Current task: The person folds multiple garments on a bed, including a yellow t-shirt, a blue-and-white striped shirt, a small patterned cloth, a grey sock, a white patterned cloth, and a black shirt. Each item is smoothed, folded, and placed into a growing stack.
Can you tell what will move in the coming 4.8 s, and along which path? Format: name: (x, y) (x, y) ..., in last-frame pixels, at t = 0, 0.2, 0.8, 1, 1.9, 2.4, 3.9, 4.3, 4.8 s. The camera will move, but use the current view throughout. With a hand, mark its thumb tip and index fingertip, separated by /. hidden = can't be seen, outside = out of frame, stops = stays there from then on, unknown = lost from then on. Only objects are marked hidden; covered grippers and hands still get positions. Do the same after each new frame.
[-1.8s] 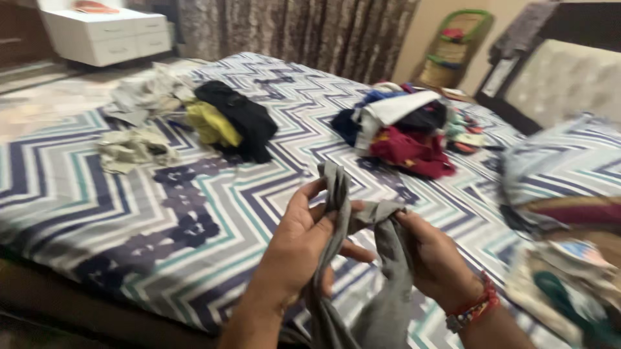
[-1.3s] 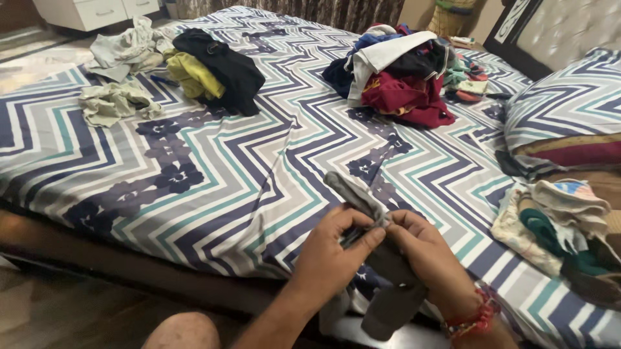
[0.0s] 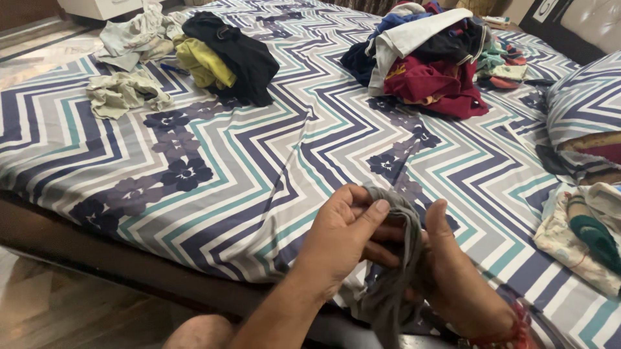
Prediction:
grey sock: (400, 254) (398, 252) (392, 260) (389, 262) (400, 245) (393, 247) (422, 257) (381, 239) (342, 199)
left hand: (385, 202)/(386, 203) (400, 233)/(391, 215) (387, 238)/(372, 237) (395, 267)/(383, 247) (375, 243)/(364, 228) (386, 224)/(395, 217) (375, 245)/(375, 228) (388, 233)/(388, 206) (296, 161)/(308, 189)
right hand: (426, 205)/(366, 228) (406, 213)/(374, 240) (394, 258)/(397, 252) (399, 237)/(393, 248) (460, 202)/(411, 204) (391, 253)/(380, 259) (417, 234)/(405, 250) (410, 220)/(385, 229) (424, 223)/(446, 231)

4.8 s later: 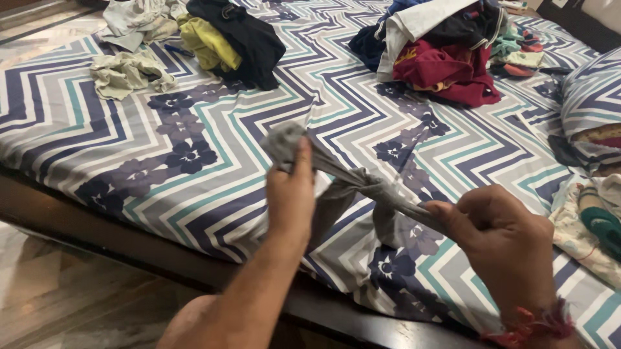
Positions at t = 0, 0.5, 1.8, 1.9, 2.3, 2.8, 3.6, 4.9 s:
grey sock: (349, 182) (357, 208) outside outside outside hidden hidden hidden
cream patterned baby shirt: (130, 74) (130, 74) (130, 74) (130, 74) (130, 74) (130, 74) (130, 74) (327, 121)
left hand: (304, 143)/(315, 173) (350, 161)/(370, 171) (431, 257)/(435, 222) (429, 258)/(431, 226) (410, 236)/(411, 203) (322, 162)/(300, 117) (157, 150)/(88, 129) (282, 155)/(261, 111)
right hand: (433, 208)/(455, 217) (396, 242)/(414, 178) outside outside outside (436, 119)/(450, 100) (159, 119)/(160, 91) (397, 127)/(361, 70)

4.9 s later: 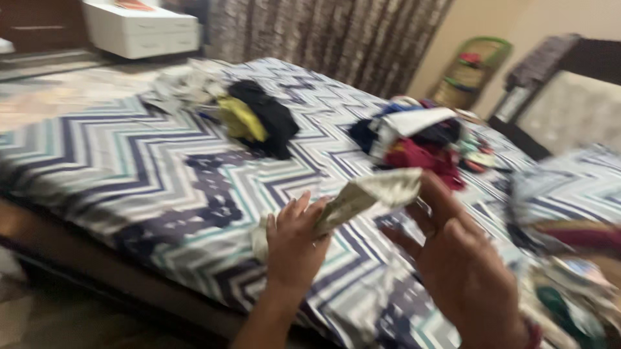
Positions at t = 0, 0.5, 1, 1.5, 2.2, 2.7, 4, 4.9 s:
cream patterned baby shirt: (354, 199) (412, 323) (414, 317) (416, 309) (431, 323) (414, 337) (467, 303) (378, 258)
left hand: (334, 229)/(324, 194) (416, 267)/(423, 280) (423, 283)/(417, 260) (417, 275)/(423, 265) (424, 283)/(416, 263) (416, 288)/(416, 289) (441, 285)/(437, 278) (357, 281)/(329, 256)
right hand: (459, 229)/(422, 184) (500, 270)/(502, 237) (430, 293)/(426, 287) (424, 290)/(430, 268) (462, 289)/(443, 275) (458, 337)/(442, 306) (515, 275)/(516, 270) (389, 279)/(390, 249)

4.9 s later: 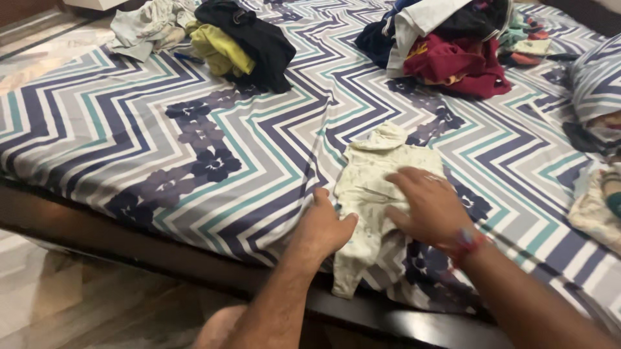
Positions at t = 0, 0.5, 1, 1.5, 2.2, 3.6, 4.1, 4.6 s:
cream patterned baby shirt: (380, 189) (395, 199) (398, 205) (405, 205) (411, 212) (411, 186) (410, 183) (406, 185)
left hand: (352, 217)/(320, 193) (353, 238)/(346, 216) (360, 267)/(355, 252) (355, 277)/(381, 251) (360, 262)/(377, 253) (372, 191)/(372, 185) (379, 212)/(379, 192) (385, 221)/(387, 213)
right hand: (390, 212)/(390, 177) (438, 231)/(455, 236) (452, 230)/(467, 218) (464, 242)/(481, 231) (466, 249)/(483, 253) (415, 224)/(418, 222) (418, 201)/(410, 209) (436, 203)/(432, 213)

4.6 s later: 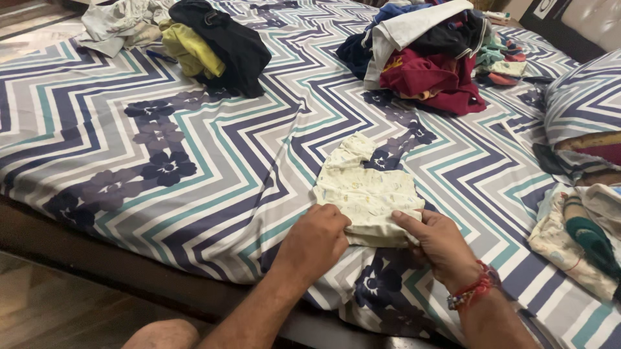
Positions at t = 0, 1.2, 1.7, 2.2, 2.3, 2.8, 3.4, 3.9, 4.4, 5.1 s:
cream patterned baby shirt: (367, 197) (368, 212) (364, 210) (367, 210) (368, 215) (361, 223) (371, 221) (367, 224) (370, 221) (369, 201)
left hand: (342, 234)/(345, 226) (341, 160)/(322, 151) (345, 144)/(333, 141) (331, 178)/(327, 162) (335, 186)/(332, 171) (341, 217)/(329, 211) (341, 226)/(345, 219) (335, 196)/(335, 171) (327, 218)/(307, 213) (380, 192)/(379, 200)
right hand: (398, 215)/(395, 226) (391, 191)/(394, 173) (393, 192)/(407, 180) (425, 202)/(426, 193) (427, 213)/(425, 201) (385, 211)/(381, 185) (370, 230)/(363, 214) (389, 198)/(403, 185) (353, 220)/(354, 213) (399, 181)/(343, 198)

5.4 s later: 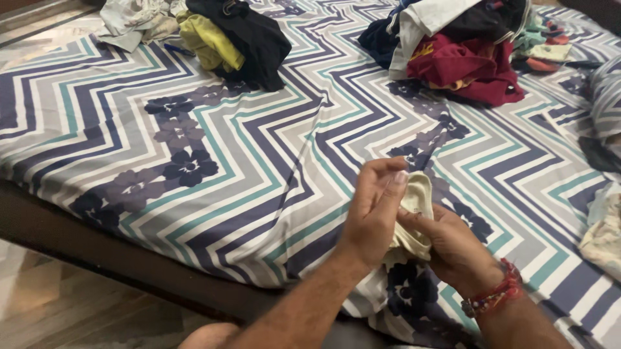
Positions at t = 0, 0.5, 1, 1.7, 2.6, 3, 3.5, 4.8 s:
cream patterned baby shirt: (412, 213) (402, 224) (402, 222) outside outside hidden hidden hidden
black shirt: (252, 41) (252, 41) (252, 41) (252, 41) (252, 41) (252, 41) (252, 41) outside
left hand: (396, 178)/(402, 167) (394, 223)/(351, 206) (404, 214)/(387, 200) (443, 189)/(435, 158) (351, 154)/(339, 125) (144, 116)/(96, 105) (111, 115)/(67, 93) (479, 255)/(426, 155)
right hand: (403, 211)/(392, 208) (410, 225)/(417, 208) (446, 212)/(472, 201) outside (578, 190)/(620, 141) (337, 136)/(339, 90) (246, 88)/(253, 72) unknown

